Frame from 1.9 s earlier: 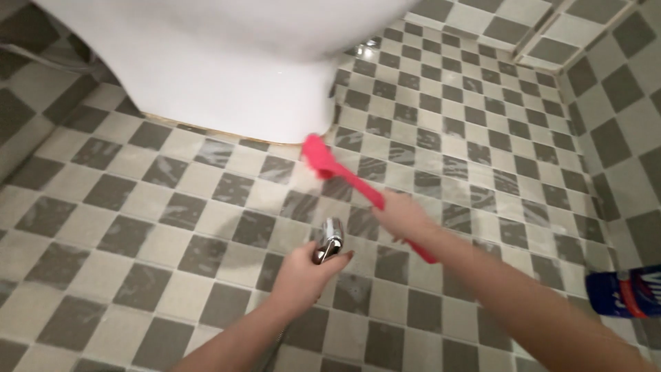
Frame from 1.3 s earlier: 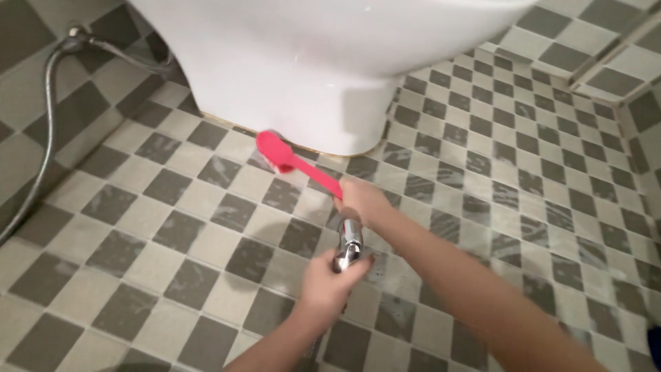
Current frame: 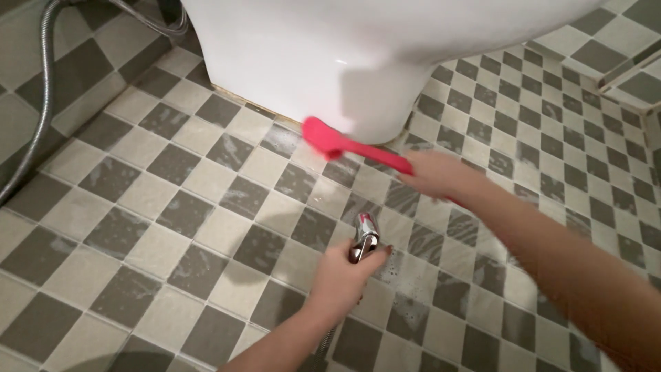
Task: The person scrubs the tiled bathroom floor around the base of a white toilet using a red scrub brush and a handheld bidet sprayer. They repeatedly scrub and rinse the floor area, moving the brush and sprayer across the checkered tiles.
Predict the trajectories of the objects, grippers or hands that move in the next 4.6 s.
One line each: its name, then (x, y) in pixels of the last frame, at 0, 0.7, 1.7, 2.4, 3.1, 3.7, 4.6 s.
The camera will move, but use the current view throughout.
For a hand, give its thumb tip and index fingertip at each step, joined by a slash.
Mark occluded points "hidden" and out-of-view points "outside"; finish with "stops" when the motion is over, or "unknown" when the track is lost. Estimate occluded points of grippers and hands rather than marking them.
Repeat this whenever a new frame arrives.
red scrub brush: (367, 151) (343, 153) (294, 148) (294, 155) (297, 167) (259, 160) (343, 218)
chrome handheld bidet sprayer: (364, 239) (340, 226) (288, 225) (280, 222) (271, 218) (262, 220) (259, 214)
left hand: (388, 252)/(363, 268) (361, 236)/(341, 255) (310, 231)/(301, 254) (304, 227)/(293, 253) (293, 221)/(282, 244) (284, 222)/(273, 249) (287, 216)/(280, 246)
right hand: (398, 177)/(405, 182) (371, 179)/(379, 181) (316, 170)/(324, 173) (315, 182)/(327, 181) (321, 197)/(331, 202) (276, 188)/(291, 198) (373, 267)/(383, 252)

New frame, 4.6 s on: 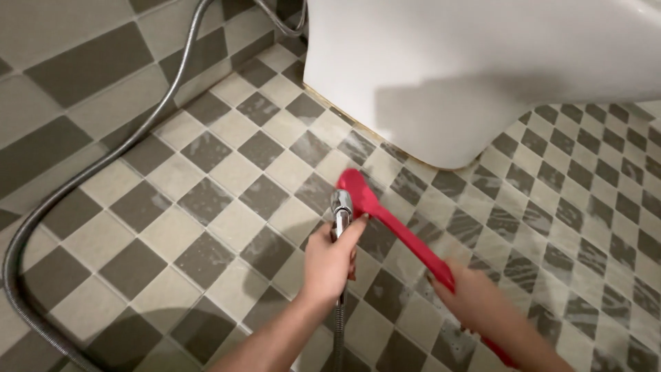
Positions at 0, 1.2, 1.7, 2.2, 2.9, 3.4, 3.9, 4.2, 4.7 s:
red scrub brush: (405, 236) (395, 237) (383, 202) (397, 240) (395, 226) (443, 294) (451, 284) (450, 253) (465, 317)
chrome handheld bidet sprayer: (341, 215) (368, 222) (376, 225) (378, 225) (385, 230) (385, 231) (388, 233) (394, 238) (393, 239)
left hand: (368, 222)/(354, 250) (396, 236)/(379, 258) (404, 242)/(386, 262) (398, 238)/(379, 257) (411, 248)/(391, 263) (405, 244)/(389, 261) (410, 245)/(395, 261) (414, 250)/(397, 266) (412, 254)/(393, 268)
right hand: (430, 291)/(439, 278) (401, 283)/(408, 278) (377, 239)/(388, 243) (410, 273)/(408, 270) (397, 265)/(404, 270) (469, 357)/(484, 358) (469, 334)/(477, 333) (459, 294)/(463, 303) outside

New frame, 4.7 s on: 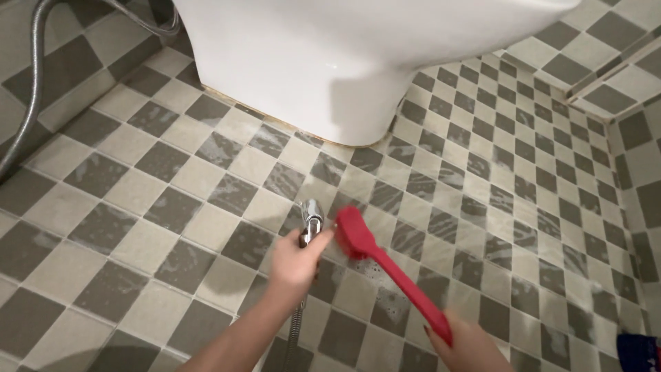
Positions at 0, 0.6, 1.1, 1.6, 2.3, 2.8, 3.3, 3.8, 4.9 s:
red scrub brush: (401, 279) (399, 261) (376, 196) (410, 252) (417, 201) (420, 177) (373, 159) (358, 155) (406, 180)
chrome handheld bidet sprayer: (311, 223) (321, 226) (339, 234) (346, 233) (347, 234) (339, 234) (336, 234) (336, 233) (328, 228)
left hand: (331, 233)/(316, 251) (340, 240)/(327, 256) (360, 244)/(339, 263) (366, 249)/(355, 259) (366, 246)/(350, 266) (359, 247)/(347, 260) (356, 245)/(338, 261) (356, 245)/(341, 259) (349, 239)/(328, 255)
right hand: (426, 333)/(439, 337) (419, 308)/(429, 316) (388, 227)/(388, 229) (428, 292)/(427, 298) (444, 236)/(444, 240) (454, 203)/(452, 206) (410, 185)/(409, 186) (394, 181)/(397, 180) (440, 213)/(445, 213)

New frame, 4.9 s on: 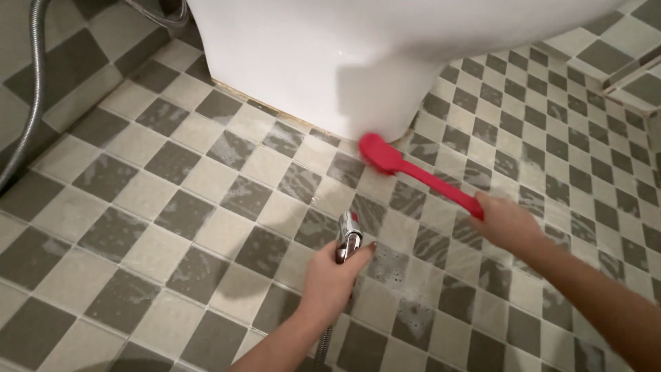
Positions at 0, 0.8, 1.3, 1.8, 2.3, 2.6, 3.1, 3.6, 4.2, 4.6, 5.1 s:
red scrub brush: (430, 181) (426, 179) (364, 154) (429, 190) (430, 190) (385, 175) (389, 170) (314, 142) (431, 197) (506, 275) (478, 268)
chrome handheld bidet sprayer: (349, 237) (343, 235) (344, 236) (355, 239) (346, 233) (342, 232) (332, 229) (331, 229) (355, 232) (389, 244) (408, 266)
left hand: (372, 250)/(350, 266) (366, 245)/(344, 265) (367, 244)/(345, 265) (378, 248)/(360, 267) (368, 243)/(350, 261) (364, 243)/(341, 260) (354, 236)/(336, 257) (353, 236)/(335, 257) (377, 244)/(358, 262) (411, 258)/(394, 275) (428, 285)/(403, 301)
right hand: (468, 217)/(473, 217) (461, 214)/(464, 212) (401, 186)/(403, 185) (455, 215)/(463, 225) (457, 211)/(446, 209) (400, 196)/(397, 205) (406, 177)/(425, 205) (324, 149)/(343, 173) (444, 201)/(464, 237) (518, 268)/(555, 318) (492, 269)/(512, 303)

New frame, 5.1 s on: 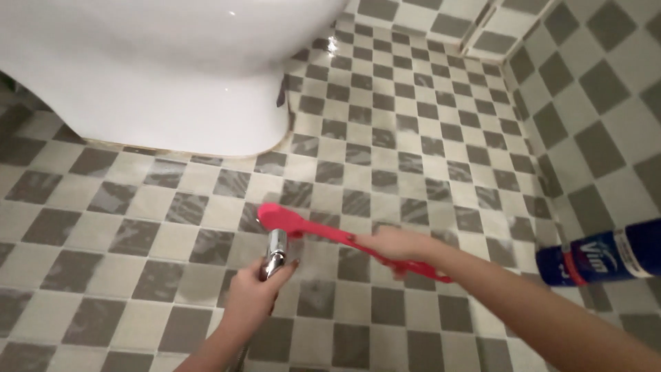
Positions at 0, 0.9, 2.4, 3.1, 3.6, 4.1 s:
red scrub brush: (343, 238) (415, 248) (422, 261) (393, 283) (409, 277) (425, 260)
chrome handheld bidet sprayer: (274, 255) (315, 261) (333, 267) stops
left hand: (295, 266)/(274, 286) (334, 275)/(320, 284) (350, 282)/(330, 294) stops
right hand: (352, 235)/(376, 258) (425, 252)/(447, 283) (430, 268)/(443, 301) (413, 294)/(434, 325) (421, 286)/(435, 315) (439, 289)/(436, 279)

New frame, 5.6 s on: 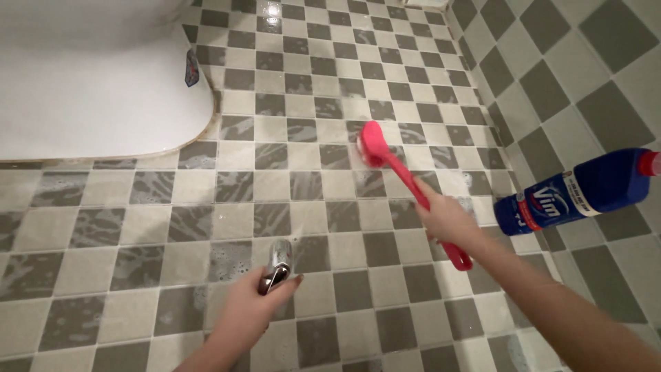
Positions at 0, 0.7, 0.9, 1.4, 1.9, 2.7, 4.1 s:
red scrub brush: (411, 186) (398, 195) (345, 259) (365, 240) (408, 204) (377, 258) (382, 195)
left hand: (299, 281)/(282, 293) (290, 274)/(271, 293) (291, 276)/(271, 294) (289, 271)/(274, 288) (289, 274)/(275, 289) (298, 279)/(276, 296) (286, 281)/(272, 293)
right hand: (416, 207)/(416, 175) (405, 222)/(402, 225) (371, 292)/(352, 252) (381, 275)/(362, 231) (419, 235)/(412, 220) (400, 294)/(386, 255) (393, 220)/(386, 193)

